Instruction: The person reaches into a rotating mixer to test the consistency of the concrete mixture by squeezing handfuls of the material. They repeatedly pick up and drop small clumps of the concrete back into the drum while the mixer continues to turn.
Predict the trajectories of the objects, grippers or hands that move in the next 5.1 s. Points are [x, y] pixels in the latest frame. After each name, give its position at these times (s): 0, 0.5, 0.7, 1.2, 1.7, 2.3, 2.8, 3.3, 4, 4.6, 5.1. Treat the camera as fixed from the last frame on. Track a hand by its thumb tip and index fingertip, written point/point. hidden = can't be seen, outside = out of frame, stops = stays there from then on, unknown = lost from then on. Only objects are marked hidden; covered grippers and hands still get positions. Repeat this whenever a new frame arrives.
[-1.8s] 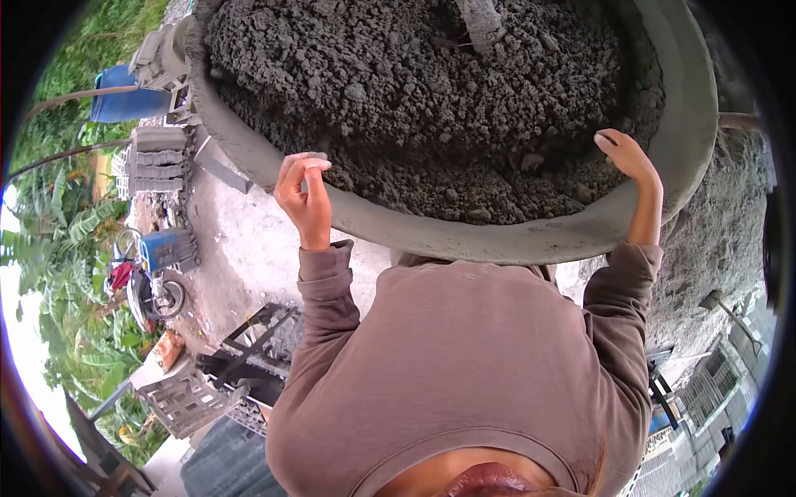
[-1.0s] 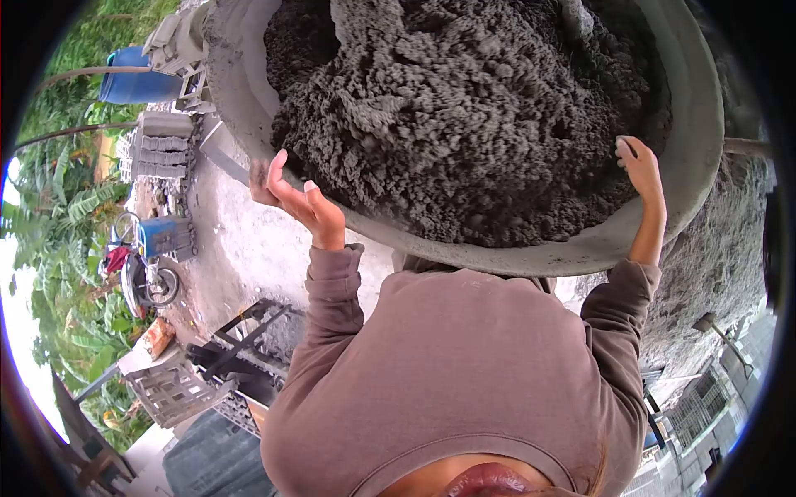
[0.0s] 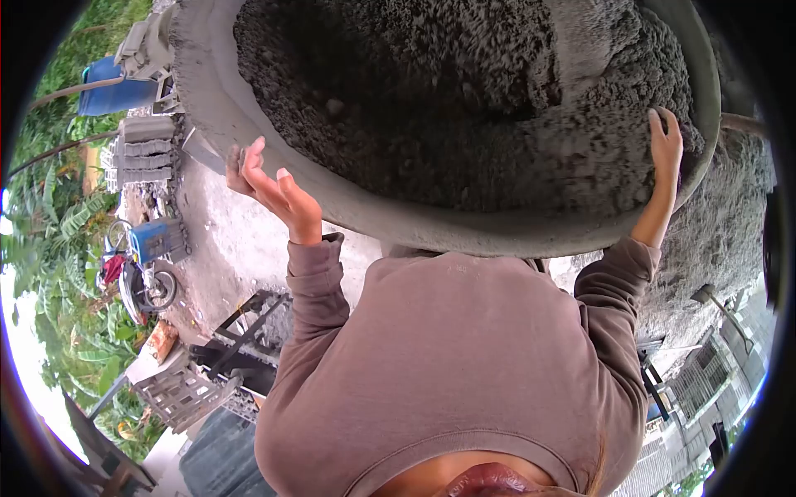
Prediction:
left hand: [277, 165]/[259, 138] [286, 162]/[273, 135] [295, 154]/[291, 132] [296, 160]/[286, 133] [289, 162]/[306, 141] [288, 161]/[288, 122] [300, 150]/[275, 117] [298, 146]/[274, 114] [258, 160]/[253, 139] [233, 194]/[231, 163] [239, 189]/[237, 157]
right hand: [650, 106]/[659, 101] [615, 127]/[616, 123] [620, 131]/[621, 128] [621, 133]/[622, 130] [619, 136]/[620, 133] [618, 133]/[619, 131] [622, 131]/[623, 132] [622, 130]/[622, 130] [617, 123]/[618, 123] [603, 124]/[604, 123] [628, 121]/[633, 114]

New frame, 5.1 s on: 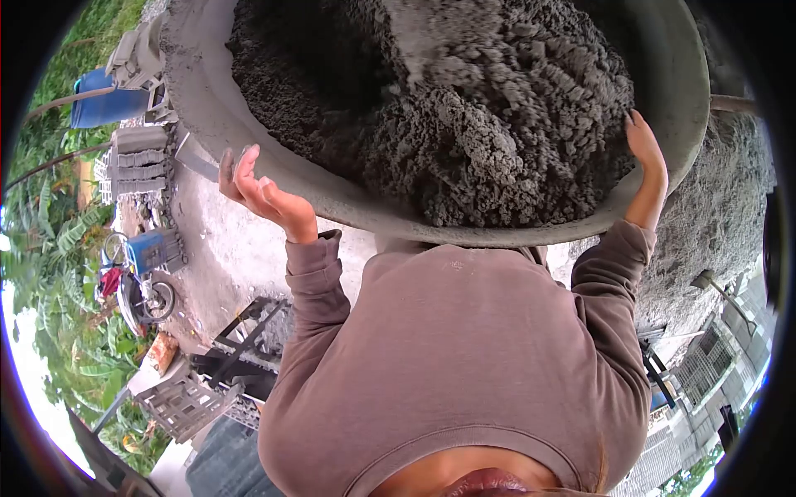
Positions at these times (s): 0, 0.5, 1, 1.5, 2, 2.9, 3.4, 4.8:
flat gray concrete clump: hidden hidden hidden hidden hidden [451, 138] [412, 115] [223, 88]
left hand: [258, 174]/[253, 144] [272, 164]/[273, 136] [322, 125]/[321, 100] [350, 94]/[342, 97] [371, 116]/[358, 118] [448, 106]/[432, 132] [424, 87]/[408, 93] [184, 132]/[214, 106]
right hand: [624, 110]/[629, 103] [647, 106]/[658, 100] [607, 113]/[606, 114] [584, 119]/[587, 120] [594, 114]/[598, 109] [591, 119]/[594, 114] [593, 120]/[593, 121] [553, 125]/[557, 121]

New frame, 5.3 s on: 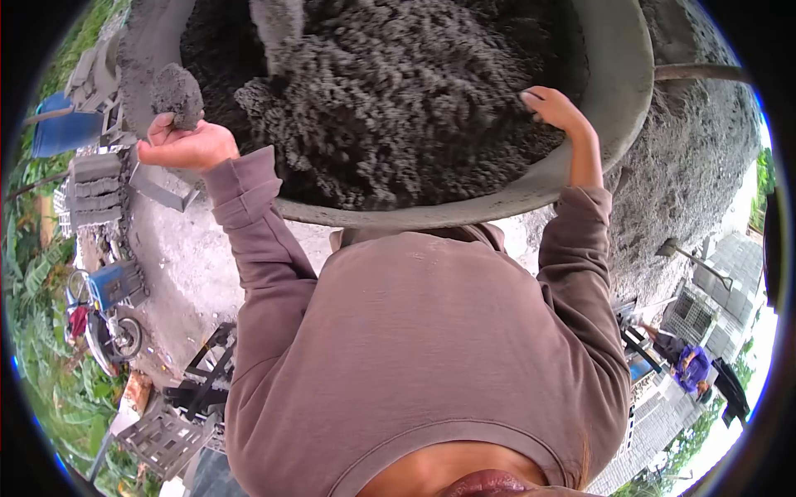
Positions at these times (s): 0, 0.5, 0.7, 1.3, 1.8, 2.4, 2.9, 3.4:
flat gray concrete clump: [177, 96] [207, 83] [215, 83] [223, 77] [228, 73] [356, 84] [365, 77] [366, 95]
left hand: [136, 147]/[167, 114] [175, 109]/[196, 96] [197, 96]/[216, 83] [205, 90]/[224, 73] [207, 87]/[227, 73] [318, 55]/[328, 80] [365, 78]/[349, 89] [369, 87]/[353, 95]
right hand: [521, 92]/[524, 94] [577, 62]/[580, 62] [578, 65]/[591, 64] [547, 91]/[547, 95] [537, 99]/[540, 99] [520, 97]/[523, 92] [507, 101]/[509, 85] [489, 116]/[483, 101]

